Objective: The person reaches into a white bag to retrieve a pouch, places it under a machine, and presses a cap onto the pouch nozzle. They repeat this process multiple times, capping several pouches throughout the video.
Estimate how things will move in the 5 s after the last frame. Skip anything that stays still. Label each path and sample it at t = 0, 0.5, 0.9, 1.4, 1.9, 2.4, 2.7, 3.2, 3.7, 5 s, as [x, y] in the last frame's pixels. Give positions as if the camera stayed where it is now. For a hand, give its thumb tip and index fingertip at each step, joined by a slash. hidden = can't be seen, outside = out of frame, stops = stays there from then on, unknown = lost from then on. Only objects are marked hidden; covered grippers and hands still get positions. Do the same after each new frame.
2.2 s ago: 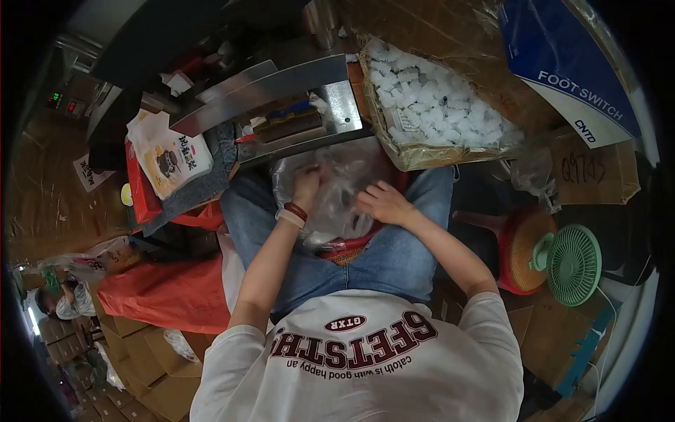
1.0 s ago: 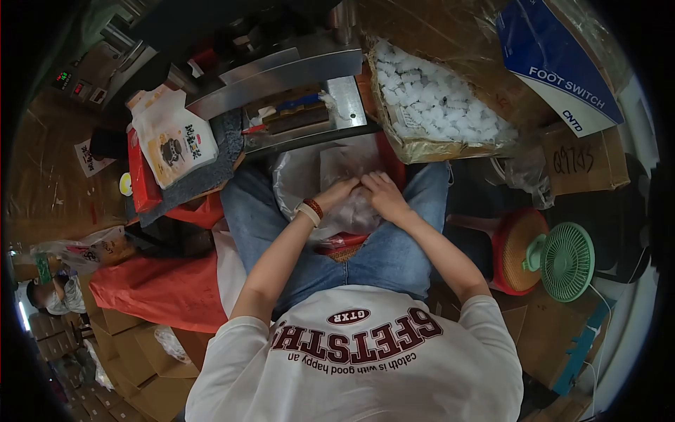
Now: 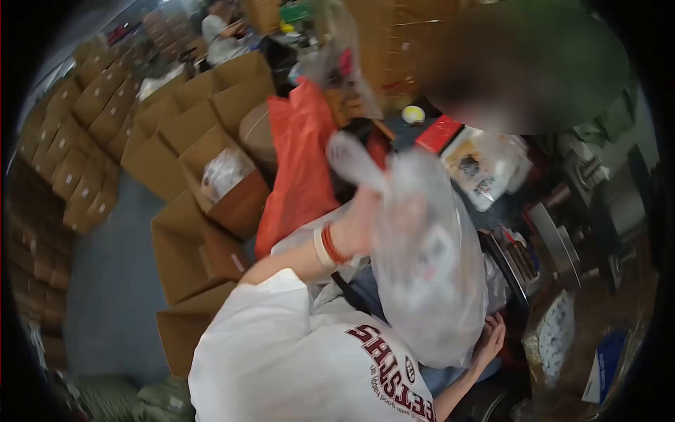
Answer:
filled clear plastic bag: [427, 258] [228, 157] [217, 162] stops
empty clear plastic bag: hidden [461, 281] [461, 281] [461, 281] [461, 281] [449, 292] [451, 295] [448, 305] [443, 315] [467, 297]
white woven sack: [306, 241] [306, 241] [306, 241] [306, 241] [306, 241] [306, 241] [306, 241] [306, 241] [306, 241] [330, 244]
left hand: [397, 190]/[421, 203] [215, 127]/[198, 126] [430, 251]/[428, 246] [431, 250]/[422, 248] [423, 234]/[420, 230] [447, 270]/[443, 261] [459, 260]/[453, 254] [443, 276]/[442, 260] [460, 259]/[459, 251] [329, 252]/[330, 247]
right hand: [500, 324]/[496, 312] [463, 311]/[457, 306] [474, 334]/[482, 332] [466, 340]/[489, 342] [467, 308]/[487, 297] [418, 333]/[418, 328] [419, 340]/[420, 338] [476, 343]/[484, 336] [481, 340]/[491, 335] [382, 256]/[392, 236]

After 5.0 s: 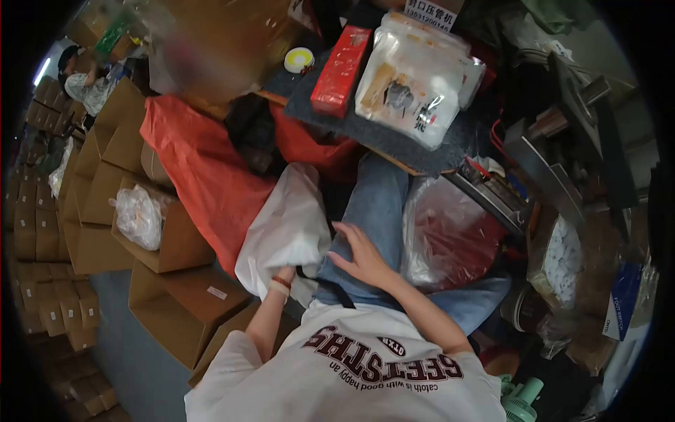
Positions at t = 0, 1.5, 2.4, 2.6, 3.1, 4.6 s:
white woven sack: [283, 232] [263, 229] [301, 224] stops
stack of printed pouches: hidden hidden [289, 240] [340, 218] [396, 256] [386, 278]
left hand: [286, 244]/[285, 235] [259, 251]/[248, 242] [240, 241]/[258, 215] [298, 213]/[313, 200] [371, 251]/[382, 218] [388, 275]/[397, 273]
right hand: [334, 254]/[335, 225] [278, 225]/[267, 209] [328, 228]/[307, 216] [386, 221]/[364, 211] [475, 278]/[460, 286] [419, 303]/[399, 267]

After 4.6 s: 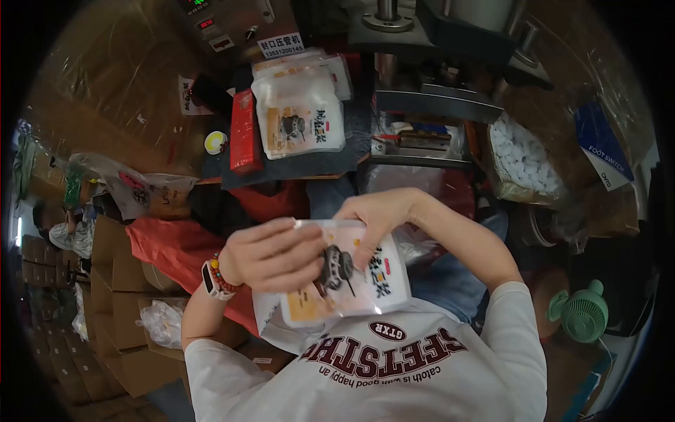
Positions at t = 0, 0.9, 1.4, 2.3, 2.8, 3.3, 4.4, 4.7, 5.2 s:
stack of printed pouches: [340, 270] [301, 123] [298, 121] [303, 120] [305, 128] stops
printed soy milk pouch: hidden hidden hidden hidden [308, 129] [383, 161] [416, 163] [439, 183] [444, 150]
white plastic spout cap: hidden hidden hidden hidden hidden [458, 212] [444, 194] [447, 190] hidden
left hand: [305, 263]/[312, 259] [297, 130]/[283, 110] [284, 138]/[282, 119] [324, 109]/[308, 85] [339, 174]/[334, 150] [361, 201]/[368, 182] [388, 214]/[409, 190] [423, 214]/[427, 205] [420, 146]/[419, 157]
right hand: [360, 274]/[335, 256] [319, 132]/[311, 114] [315, 129]/[306, 111] [497, 161]/[498, 150] [521, 152]/[526, 140] [453, 221]/[448, 204] [446, 207]/[450, 186] [444, 204]/[446, 173] [497, 160]/[496, 144]

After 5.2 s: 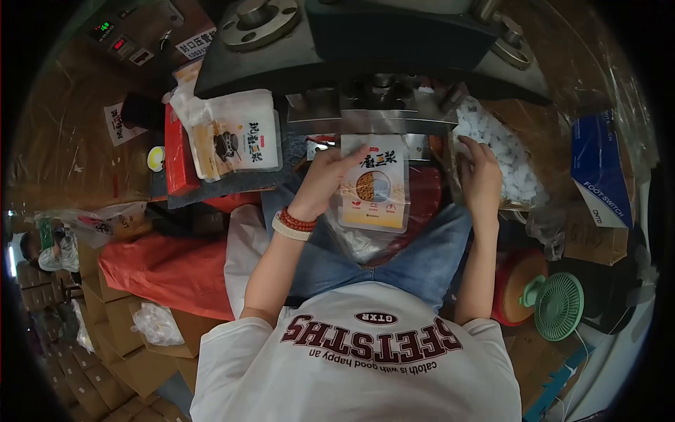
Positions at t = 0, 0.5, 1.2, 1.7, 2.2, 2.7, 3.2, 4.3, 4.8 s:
printed soy milk pouch: [236, 141] [262, 190] [373, 190] [368, 179] [368, 179] hidden hidden hidden hidden
printed soy milk pouch: hidden hidden [240, 146] [240, 151] [298, 218] [372, 185] [371, 179] hidden hidden
printed soy milk pouch: hidden hidden hidden hidden hidden [243, 153] [247, 160] [369, 218] [373, 182]
white plastic spout cap: hidden [408, 219] [373, 137] [371, 142] [370, 147] hidden hidden hidden hidden
white plastic spout cap: hidden hidden hidden [473, 155] [367, 221] [370, 134] hidden hidden hidden
white plastic spout cap: hidden hidden hidden hidden hidden hidden [469, 146] [388, 194] hidden
left hand: [360, 152]/[362, 162] [268, 211]/[276, 193] [365, 159]/[371, 162] [257, 181]/[245, 158] [301, 241]/[320, 219] [365, 157]/[373, 159] [256, 189]/[247, 165] [363, 223]/[367, 214] [361, 159]/[365, 162]
right hand: [462, 160]/[463, 141] [406, 219]/[418, 193] [471, 159]/[482, 135] [464, 166]/[469, 152] [380, 240]/[357, 219] [482, 152]/[486, 131] [465, 154]/[469, 143] [390, 217]/[390, 181] [460, 156]/[463, 139]

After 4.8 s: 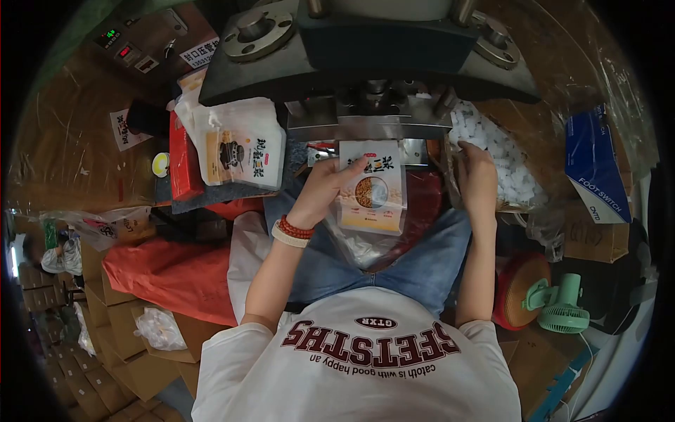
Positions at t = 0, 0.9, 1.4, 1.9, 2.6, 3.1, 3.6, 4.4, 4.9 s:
printed soy milk pouch: [244, 154] [340, 248] [370, 187] [366, 184] hidden hidden hidden hidden hidden
printed soy milk pouch: hidden hidden [242, 155] [248, 180] [326, 215] [336, 213] [375, 209] [367, 185] hidden
printed soy milk pouch: hidden hidden hidden hidden [245, 160] [245, 160] [245, 160] [256, 187] [360, 222]
white plastic spout cap: hidden hidden hidden [416, 179] [382, 223] [399, 223] [373, 159] hidden hidden
white plastic spout cap: hidden hidden hidden hidden hidden hidden hidden [438, 172] [373, 197]
left hand: [360, 164]/[364, 168] [340, 249]/[352, 236] [360, 152]/[366, 158] [248, 214]/[259, 191] [328, 236]/[342, 213] [337, 234]/[349, 213] [370, 194]/[375, 191] [263, 210]/[271, 190] [356, 222]/[357, 218]
right hand: [458, 160]/[460, 143] [364, 247]/[368, 227] [455, 152]/[458, 137] [411, 194]/[416, 171] [392, 233]/[389, 215] [404, 234]/[407, 215] [439, 177]/[454, 147] [437, 185]/[446, 164] [380, 214]/[381, 180]

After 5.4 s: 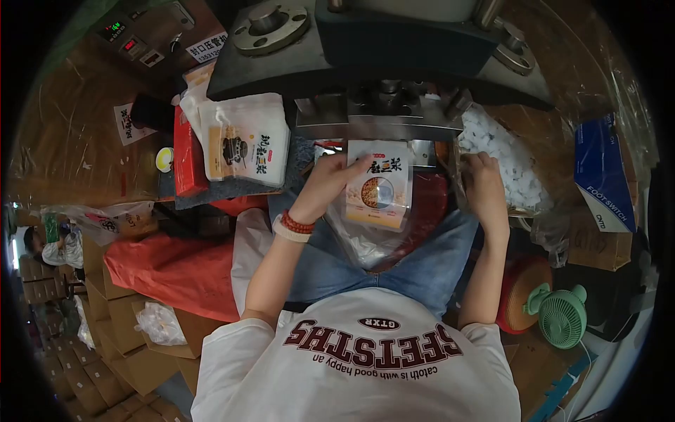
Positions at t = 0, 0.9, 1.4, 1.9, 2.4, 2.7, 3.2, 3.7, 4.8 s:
printed soy milk pouch: [246, 150] [349, 224] [378, 186] [374, 184] hidden hidden hidden hidden hidden
printed soy milk pouch: hidden hidden [246, 150] [253, 181] [350, 226] [362, 203] [378, 188] [378, 185] hidden
printed soy milk pouch: hidden hidden hidden hidden hidden hidden [248, 151] [250, 159] [379, 185]
white plastic spout cap: hidden hidden hidden [470, 160] [376, 214] [396, 207] [377, 139] hidden hidden
left hand: [361, 163]/[363, 165] [344, 227]/[354, 210] [368, 154]/[374, 159] [256, 207]/[266, 188] [345, 229]/[358, 215] [367, 210]/[370, 198] [371, 158]/[377, 163] [265, 193]/[260, 161] [374, 157]/[380, 158]
right hand: [467, 169]/[468, 161] [384, 225]/[369, 200] [475, 163]/[474, 147] [465, 166]/[468, 144] [377, 227]/[377, 207] [404, 213]/[405, 198] [477, 157]/[482, 142] [476, 156]/[477, 141] [472, 159]/[478, 144]

